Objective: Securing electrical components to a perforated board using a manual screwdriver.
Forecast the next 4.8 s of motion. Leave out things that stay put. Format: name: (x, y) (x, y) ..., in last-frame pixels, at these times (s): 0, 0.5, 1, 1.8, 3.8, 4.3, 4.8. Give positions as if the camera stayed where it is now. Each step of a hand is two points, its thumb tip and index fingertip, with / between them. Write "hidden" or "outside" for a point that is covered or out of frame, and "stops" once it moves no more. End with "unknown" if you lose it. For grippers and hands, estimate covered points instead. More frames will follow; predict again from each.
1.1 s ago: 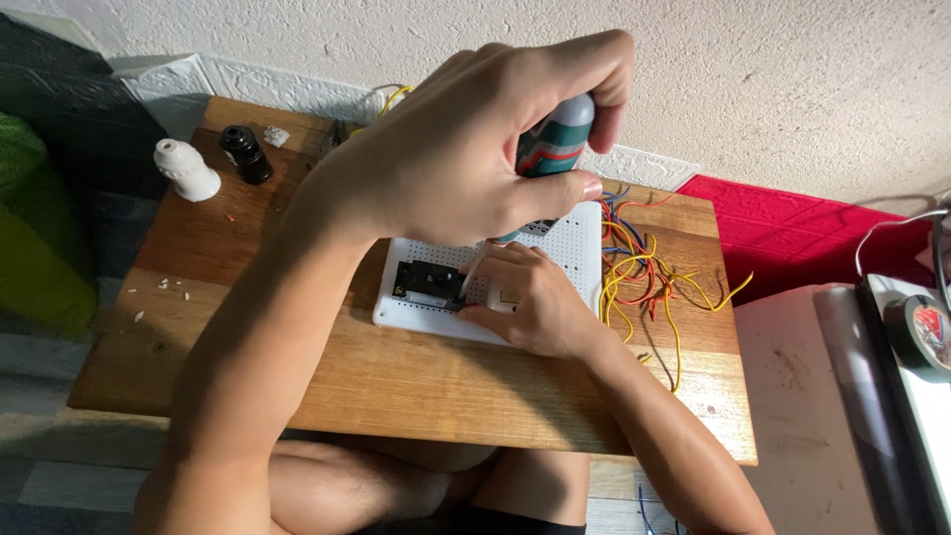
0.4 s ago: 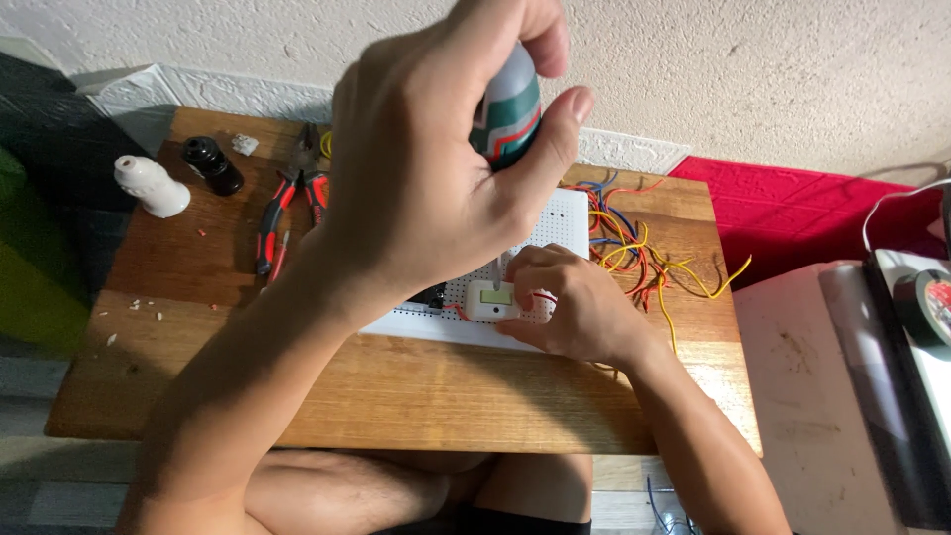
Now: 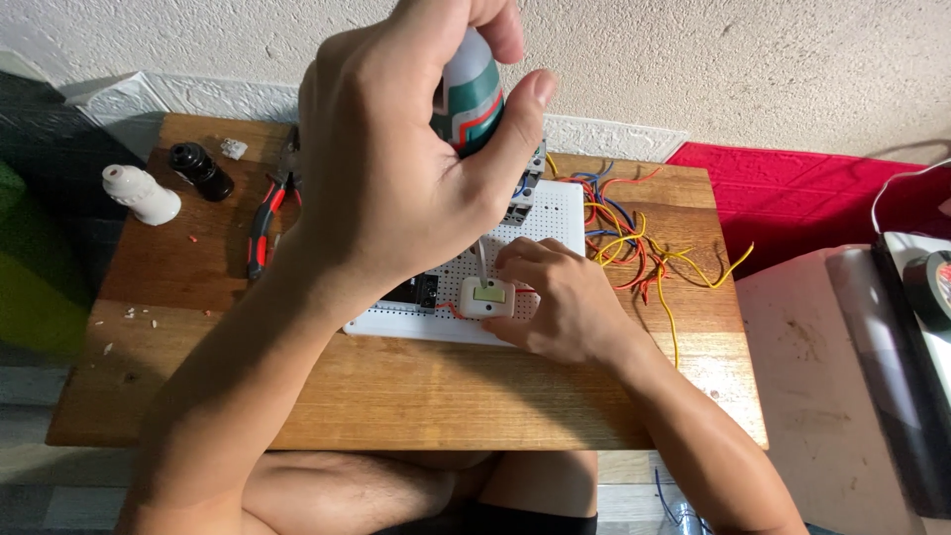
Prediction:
green and red screwdriver: (470, 119) (474, 121) (102, 43) outside hidden hidden (178, 109)
white plastic socket: (141, 195) (141, 195) (141, 195) (141, 195) hidden (615, 184) (640, 175)
left hand: (545, 79)/(497, 73) (548, 82)/(505, 76) outside/(68, 27) (4, 108)/(9, 166) unknown
right hand: (484, 324)/(496, 285) (485, 326)/(491, 284) (476, 348)/(462, 269) (292, 146)/(241, 115) (623, 145)/(637, 132) (606, 170)/(622, 154) (549, 215)/(543, 198)

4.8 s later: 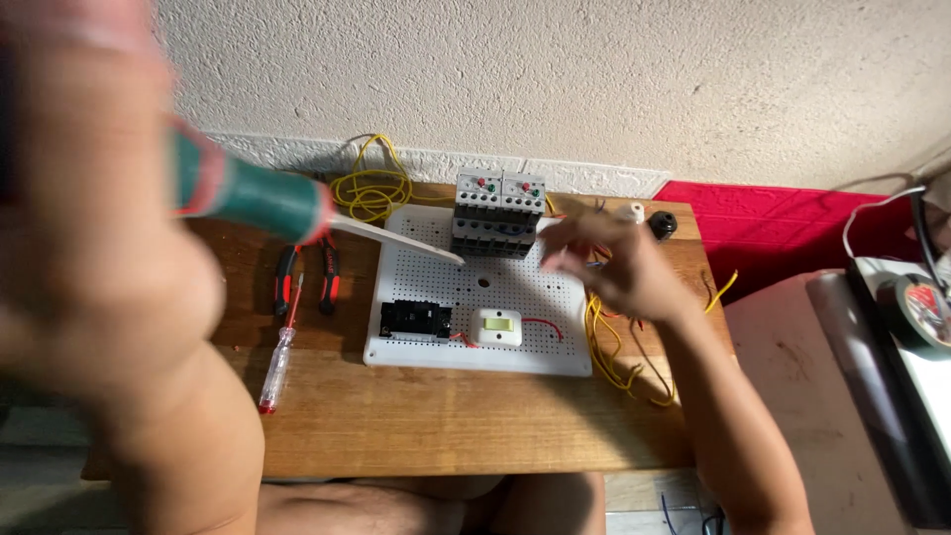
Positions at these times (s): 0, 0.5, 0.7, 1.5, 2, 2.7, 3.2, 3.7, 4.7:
green and red screwdriver: (253, 193) (456, 168) (569, 150) (557, 171) (567, 182) (574, 181) (567, 172) (559, 168) (614, 184)
left hand: (115, 129)/(123, 91) (510, 98)/(471, 83) (642, 107)/(598, 101) (614, 132)/(584, 132) (622, 144)/(596, 143) (633, 149)/(602, 143) (631, 140)/(596, 137) (610, 136)/(591, 127) (638, 176)/(675, 135)
right hand: (553, 259)/(547, 245) (548, 294)/(534, 282) (549, 292)/(535, 281) (533, 295)/(530, 286) (541, 293)/(527, 282) (537, 299)/(540, 293) stops

